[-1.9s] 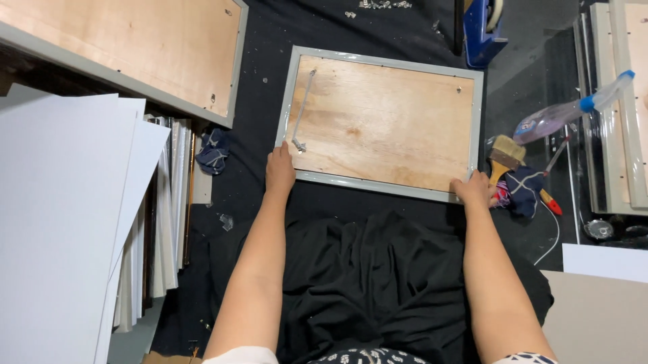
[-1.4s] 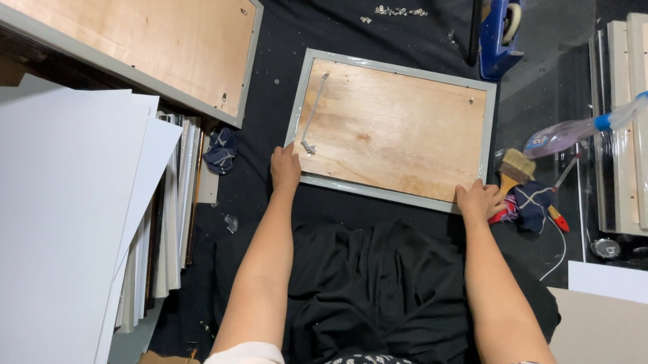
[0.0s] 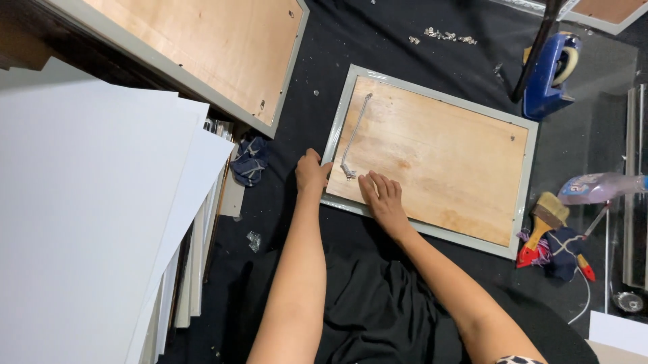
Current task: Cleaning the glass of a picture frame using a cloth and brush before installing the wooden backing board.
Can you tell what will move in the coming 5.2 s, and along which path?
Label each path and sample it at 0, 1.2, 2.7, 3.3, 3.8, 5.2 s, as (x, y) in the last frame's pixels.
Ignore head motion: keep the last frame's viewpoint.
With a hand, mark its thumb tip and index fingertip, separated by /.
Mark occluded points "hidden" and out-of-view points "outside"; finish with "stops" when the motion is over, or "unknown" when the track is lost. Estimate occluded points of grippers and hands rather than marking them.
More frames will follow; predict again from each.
grey picture frame: (429, 161) (428, 165) (428, 166) (425, 175) (418, 164) (425, 157)
wooden backing board with string: (429, 161) (426, 162) (424, 164) (422, 171) (406, 159) (416, 152)
left hand: (329, 165)/(319, 163) (334, 148)/(320, 147) (341, 102)/(333, 97) (341, 182)/(320, 165) (330, 191)/(311, 169) (328, 182)/(325, 158)
right hand: (368, 193)/(358, 173) (367, 198)/(359, 176) (363, 196)/(359, 177) (423, 228)/(427, 204) (502, 229)/(505, 224) (478, 234)/(500, 223)

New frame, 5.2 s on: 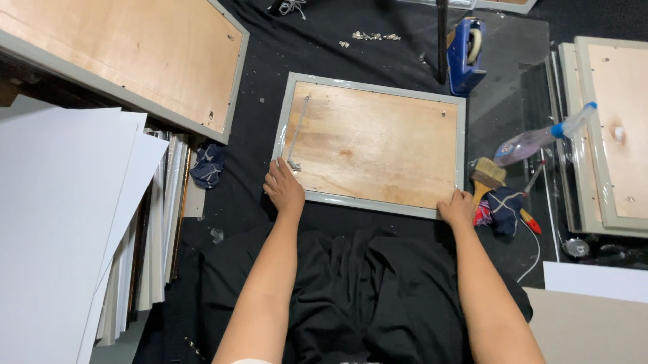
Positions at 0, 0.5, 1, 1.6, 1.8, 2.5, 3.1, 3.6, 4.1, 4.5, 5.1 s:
left hand: (288, 179)/(279, 159) (319, 200)/(311, 167) (318, 212)/(301, 184) (311, 186)/(291, 167) (291, 183)/(277, 170) (344, 191)/(343, 181) (346, 197)/(342, 186) (344, 197)/(343, 186) (346, 191)/(349, 188) (345, 190)/(345, 182) (330, 200)/(319, 187)
right hand: (439, 202)/(456, 188) (424, 204)/(427, 201) (433, 207)/(436, 200) (483, 197)/(482, 192) (477, 199)/(477, 197) (411, 201)/(417, 200) (411, 206)/(417, 206) (412, 207)/(418, 206) (412, 210)/(418, 209) (410, 212)/(416, 211) (452, 213)/(479, 210)

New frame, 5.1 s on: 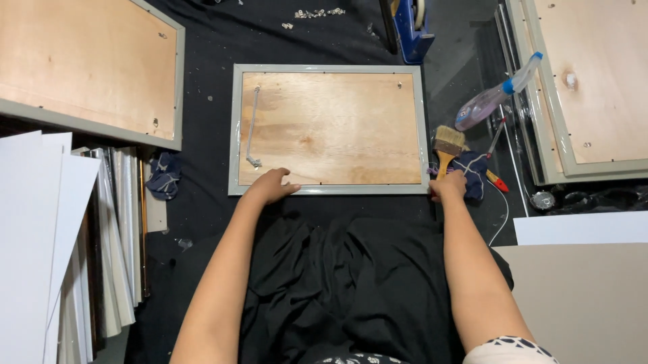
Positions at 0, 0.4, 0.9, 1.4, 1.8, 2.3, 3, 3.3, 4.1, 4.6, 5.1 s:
paintbrush with red-tipped wooden handle: (446, 156) (459, 156) (268, 158) (393, 160) (375, 133) (238, 121) (402, 89) (300, 86) (393, 60) (328, 63) (224, 54)
left hand: (298, 188)/(286, 175) (234, 173)/(233, 172) (235, 164)/(237, 162) (237, 161)/(235, 162) (238, 159)/(238, 158) (238, 159)/(228, 158) (251, 159)/(238, 156) (250, 156)/(238, 154) (249, 159)/(234, 156) (248, 154)/(236, 153) (234, 146)/(226, 149)
right hand: (427, 184)/(454, 178) (480, 151)/(486, 153) (278, 145)/(285, 144) (399, 148)/(407, 151) (374, 131)/(381, 131) (248, 107)/(251, 112) (400, 85)/(406, 87) (303, 89)/(308, 84) (396, 47)/(402, 50) (329, 62)/(334, 61) (226, 65)/(227, 59)

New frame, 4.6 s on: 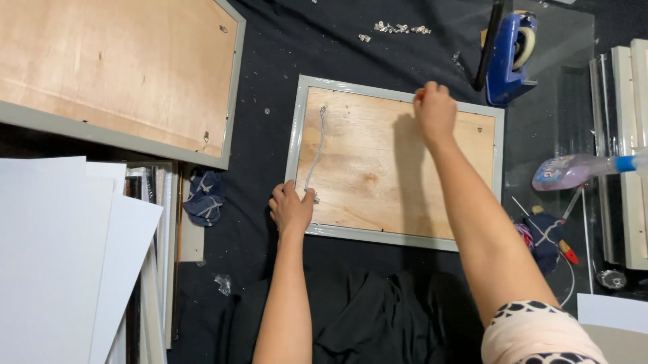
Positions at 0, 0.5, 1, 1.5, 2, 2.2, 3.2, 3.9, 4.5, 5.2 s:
paintbrush with red-tipped wooden handle: (419, 96) (313, 71) (330, 235) (369, 126) (394, 173) (396, 254) (451, 193) (484, 108) (490, 204) (511, 245)
left hand: (311, 190)/(291, 183) (298, 180)/(282, 177) (278, 175)/(274, 173) (286, 174)/(282, 174) (305, 182)/(292, 179) (318, 194)/(298, 183) (326, 213)/(301, 177) (363, 230)/(349, 198) (366, 227)/(352, 196) (287, 212)/(262, 193)
right hand: (420, 95)/(427, 95) (308, 83)/(311, 76) (341, 240)/(336, 232) (376, 114)/(376, 110) (398, 196)/(392, 181) (414, 252)/(406, 242) (463, 215)/(461, 201) (490, 113)/(495, 104) (496, 228)/(499, 215) (523, 270)/(519, 260)

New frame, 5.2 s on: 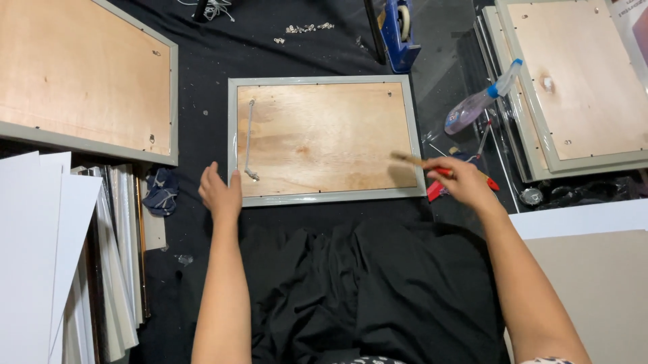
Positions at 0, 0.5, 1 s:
paintbrush with red-tipped wooden handle: (420, 163) (452, 160) (445, 160)
left hand: (238, 174)/(216, 163) (241, 187)/(225, 185) (241, 191)/(227, 188)
right hand: (428, 177)/(424, 170) (434, 196)/(439, 177) (407, 179)/(423, 171)

